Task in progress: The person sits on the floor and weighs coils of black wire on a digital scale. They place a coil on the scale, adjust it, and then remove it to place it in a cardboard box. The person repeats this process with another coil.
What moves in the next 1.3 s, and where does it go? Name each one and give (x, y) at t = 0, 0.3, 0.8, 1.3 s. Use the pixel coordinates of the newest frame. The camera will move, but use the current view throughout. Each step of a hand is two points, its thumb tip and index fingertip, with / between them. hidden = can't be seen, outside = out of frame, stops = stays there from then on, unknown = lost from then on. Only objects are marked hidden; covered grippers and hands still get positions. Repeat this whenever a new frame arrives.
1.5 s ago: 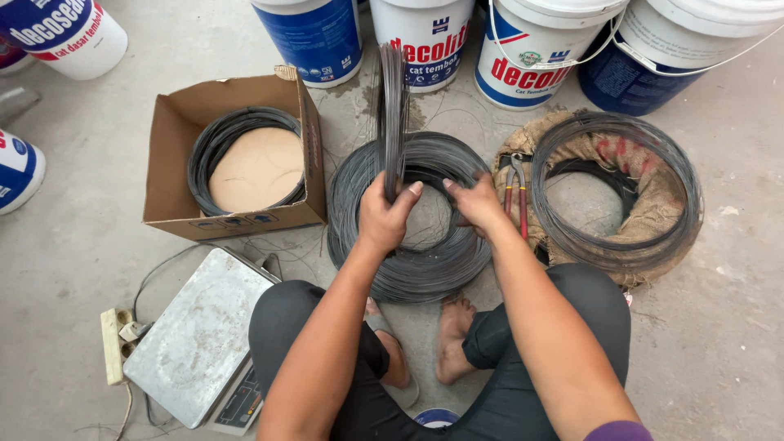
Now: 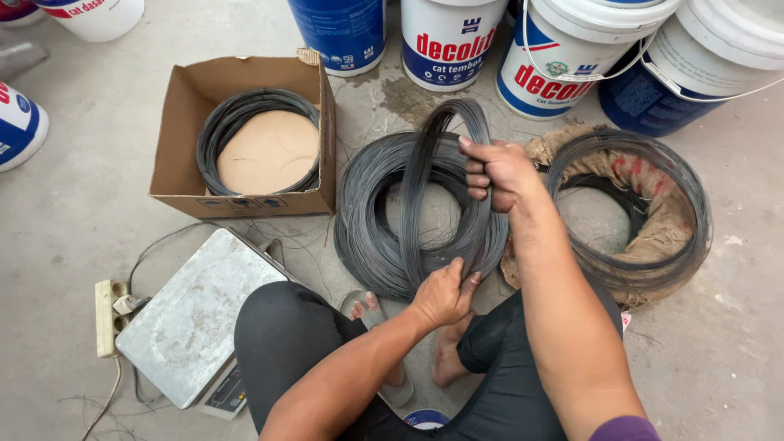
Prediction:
small coil of black wire: (446, 190) (435, 184) (418, 179) (416, 179)
left hand: (478, 277)/(464, 273) (457, 218)/(461, 205) (409, 129)/(418, 149) (430, 144)/(438, 165)
right hand: (459, 137)/(475, 151) (451, 150)/(455, 170) (405, 245)/(417, 241) (412, 255)/(411, 219)

